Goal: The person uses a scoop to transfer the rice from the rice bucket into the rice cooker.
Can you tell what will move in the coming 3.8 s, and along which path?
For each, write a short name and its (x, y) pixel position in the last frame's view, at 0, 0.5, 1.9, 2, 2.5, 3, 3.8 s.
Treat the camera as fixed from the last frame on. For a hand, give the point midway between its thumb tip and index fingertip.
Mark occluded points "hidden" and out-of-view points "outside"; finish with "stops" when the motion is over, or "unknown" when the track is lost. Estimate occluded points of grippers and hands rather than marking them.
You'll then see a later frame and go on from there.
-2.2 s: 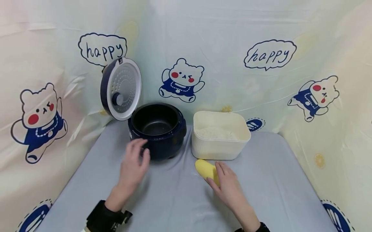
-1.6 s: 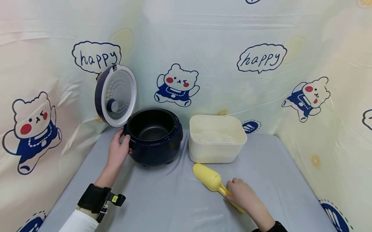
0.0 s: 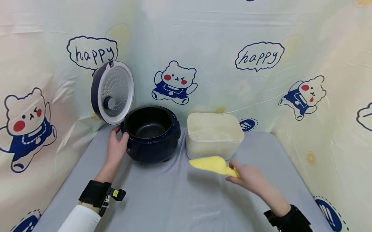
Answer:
yellow plastic scoop: (216, 165) (227, 132) (222, 133) (220, 133) (210, 133) (207, 133) (214, 128)
right hand: (224, 175) (237, 144) (227, 136) (224, 136) (214, 139) (208, 138) (221, 134)

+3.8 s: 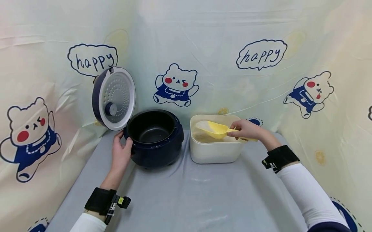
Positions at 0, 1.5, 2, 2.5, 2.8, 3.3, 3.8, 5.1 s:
yellow plastic scoop: (216, 130) (187, 114) (177, 113) (175, 113) (174, 113) (172, 114) (168, 113) (186, 111)
right hand: (224, 135) (195, 117) (183, 114) (181, 113) (180, 113) (177, 113) (174, 111) (195, 115)

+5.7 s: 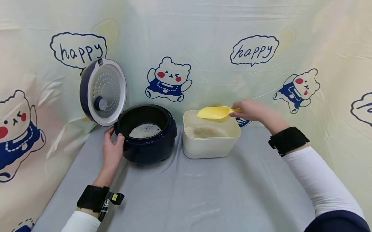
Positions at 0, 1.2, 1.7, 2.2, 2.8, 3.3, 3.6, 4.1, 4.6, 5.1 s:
yellow plastic scoop: (219, 113) (226, 129) (218, 130) (211, 131) (204, 131) (203, 131) (204, 130) (209, 125) (215, 120) (212, 116)
right hand: (225, 115) (229, 128) (221, 129) (214, 129) (206, 132) (206, 132) (208, 132) (214, 128) (220, 124) (218, 120)

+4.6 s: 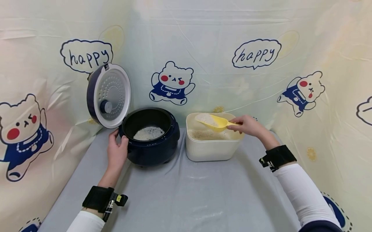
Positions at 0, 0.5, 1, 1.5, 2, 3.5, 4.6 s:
yellow plastic scoop: (217, 122) (215, 119) (196, 113) (177, 113) (173, 111) (164, 108) (177, 112)
right hand: (222, 127) (220, 122) (202, 117) (183, 113) (179, 110) (169, 106) (185, 114)

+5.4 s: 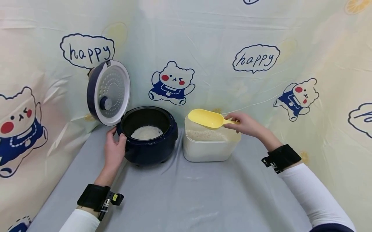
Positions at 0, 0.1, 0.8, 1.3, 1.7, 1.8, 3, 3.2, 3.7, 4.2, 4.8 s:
yellow plastic scoop: (212, 120) (214, 121) (224, 126) (225, 131) (224, 133) (224, 134) (221, 134) (219, 135) (218, 135) (213, 135) (207, 135)
right hand: (219, 124) (221, 125) (229, 128) (233, 130) (230, 134) (230, 133) (222, 135) (220, 136) (218, 136) (214, 136) (208, 136)

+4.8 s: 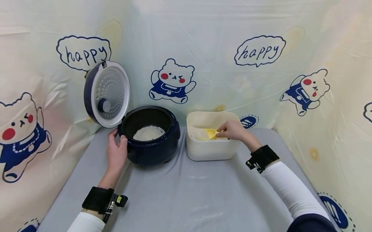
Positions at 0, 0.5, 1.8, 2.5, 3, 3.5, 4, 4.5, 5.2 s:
yellow plastic scoop: (210, 134) (208, 133) (217, 124) (207, 119) (182, 115) (170, 112) (167, 110) (167, 106) (166, 103)
right hand: (211, 135) (212, 133) (224, 129) (214, 123) (190, 117) (176, 112) (172, 110) (171, 107) (171, 104)

